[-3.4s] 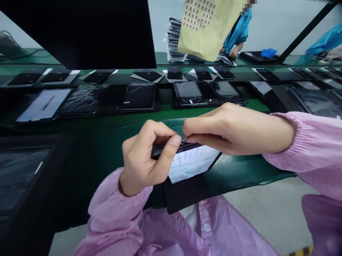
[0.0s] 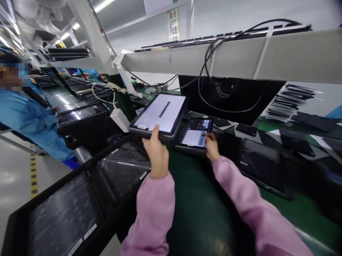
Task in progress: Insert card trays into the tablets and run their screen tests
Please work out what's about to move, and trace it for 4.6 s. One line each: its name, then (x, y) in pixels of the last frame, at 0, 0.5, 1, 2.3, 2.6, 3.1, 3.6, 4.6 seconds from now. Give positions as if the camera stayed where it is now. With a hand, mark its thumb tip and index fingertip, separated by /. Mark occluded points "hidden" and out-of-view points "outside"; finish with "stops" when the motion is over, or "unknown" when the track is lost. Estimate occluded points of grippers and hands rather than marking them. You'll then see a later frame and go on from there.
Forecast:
black tablet with lit screen: (195, 134) (177, 133) (191, 139) stops
black tablet with lit screen: (160, 114) (191, 181) outside hidden hidden hidden hidden hidden
right hand: (205, 132)/(203, 135) (197, 132)/(194, 133) outside unknown

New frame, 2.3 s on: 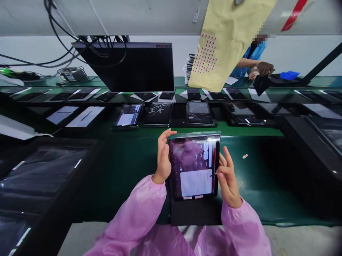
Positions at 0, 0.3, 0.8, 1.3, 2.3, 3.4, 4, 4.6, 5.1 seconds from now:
black tablet with lit screen: (194, 168) (197, 172) (197, 178) (202, 178) (203, 179) (201, 177) stops
left hand: (164, 144)/(169, 131) (166, 149)/(174, 133) (198, 170)/(214, 177) (201, 177)/(214, 183) (195, 176)/(195, 175) (190, 167)/(188, 172) (190, 165)/(188, 171) (188, 161)/(188, 166) (189, 160)/(189, 165)
right hand: (219, 173)/(215, 175) (218, 177)/(212, 179) (228, 199)/(222, 203) (285, 212)/(293, 213) (211, 172)/(209, 178) (203, 175)/(205, 180) (202, 170)/(203, 172) (199, 168)/(204, 175) (200, 163)/(203, 167)

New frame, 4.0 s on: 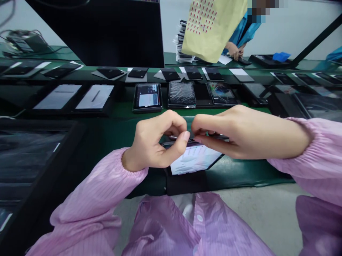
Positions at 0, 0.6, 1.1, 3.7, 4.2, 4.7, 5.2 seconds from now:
black tablet with lit screen: (193, 156) (193, 157) (192, 156) (149, 96) stops
black two-slot foam tray: (76, 99) (76, 99) (76, 99) hidden (182, 166) (176, 156) (165, 170)
black tablet with white labels: (96, 97) (96, 97) (96, 97) hidden (174, 213) (151, 160) (139, 171)
black tablet with white labels: (58, 97) (58, 97) (58, 97) hidden (187, 142) (203, 148) (191, 166)

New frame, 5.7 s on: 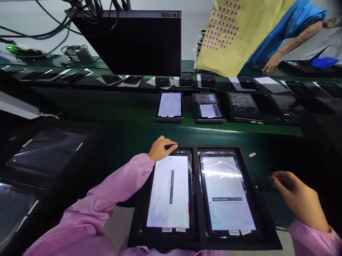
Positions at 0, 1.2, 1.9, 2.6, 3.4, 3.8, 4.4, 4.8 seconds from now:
black tablet with white labels: (170, 192) (169, 188) (169, 188) (169, 188) (165, 188) (158, 195) (158, 199) (159, 199)
small card tray with orange tab: (273, 178) (223, 164) (216, 163) (213, 167) (206, 149) (182, 161) (173, 164) (177, 165)
left hand: (175, 145)/(175, 143) (176, 164)/(178, 153) (162, 160)/(167, 157) (162, 165)/(168, 160) (158, 149)/(160, 155) (150, 168)/(167, 173) (158, 171)/(160, 169) (161, 170)/(157, 165)
right hand: (270, 178)/(271, 178) (227, 167)/(225, 166) (220, 168)/(218, 168) (217, 169)/(215, 170) (209, 150)/(205, 150) (186, 160)/(187, 163) (174, 161)/(175, 163) (179, 159)/(179, 163)

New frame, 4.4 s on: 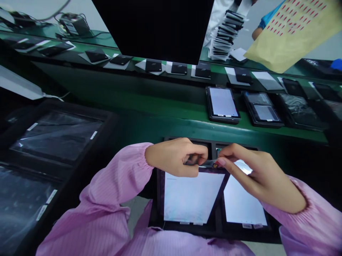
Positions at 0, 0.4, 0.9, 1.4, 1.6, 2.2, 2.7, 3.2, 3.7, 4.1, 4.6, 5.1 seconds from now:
black tablet with white labels: (191, 196) (191, 195) (189, 198) (187, 197) (187, 197) (189, 187) (189, 154) stops
black tablet with white labels: (242, 192) (242, 192) (242, 192) (242, 192) (242, 192) (242, 192) (242, 192) (242, 192) (241, 187) (273, 193) stops
small card tray with orange tab: (216, 164) (219, 165) (192, 165) (189, 168) (188, 168) (187, 150) (186, 135) (186, 124) stops
small white card tray with red tab: (267, 155) (267, 155) (267, 155) (267, 155) (267, 155) (267, 155) (267, 154) (278, 146) (270, 144) (319, 165) (323, 164) (323, 167)
left hand: (194, 169)/(198, 167) (198, 168)/(197, 164) (185, 161)/(177, 161) (184, 160)/(176, 162) (183, 160)/(175, 162) (166, 139)/(174, 144) (193, 125)/(189, 121) (240, 159)/(233, 164) (230, 152)/(228, 154) (280, 162)/(287, 171) (284, 169)/(300, 176) (279, 164)/(294, 172)
right hand: (221, 162)/(220, 164) (226, 160)/(224, 163) (193, 162)/(196, 166) (191, 166)/(197, 175) (190, 166)/(199, 177) (238, 143)/(229, 136) (268, 154)/(273, 155) (286, 146)/(283, 148) (277, 143)/(271, 141) (326, 168)/(332, 166) (334, 164)/(331, 168) (335, 165)/(333, 169)

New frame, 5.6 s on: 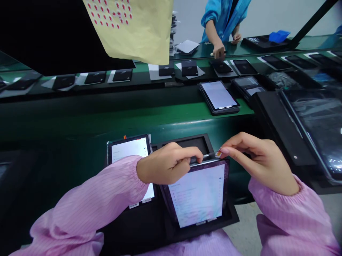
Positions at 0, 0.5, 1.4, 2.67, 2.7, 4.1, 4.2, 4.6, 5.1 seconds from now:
black tablet with white labels: (198, 193) (199, 194) (198, 190) (202, 191) (202, 191) (204, 197) stops
left hand: (184, 161)/(200, 167) (194, 170)/(198, 174) (196, 171)/(216, 169) (200, 181)/(229, 178) (200, 181)/(229, 178) (201, 181)/(202, 184) (201, 180)/(197, 183) (189, 176)/(203, 183) (201, 180)/(201, 182)
right hand: (222, 151)/(224, 155) (224, 150)/(226, 154) (232, 160)/(229, 153) (229, 184)/(237, 186) (230, 184)/(237, 185) (224, 154)/(224, 152) (220, 153)/(221, 150) (219, 150)/(222, 153) (258, 159)/(260, 155)

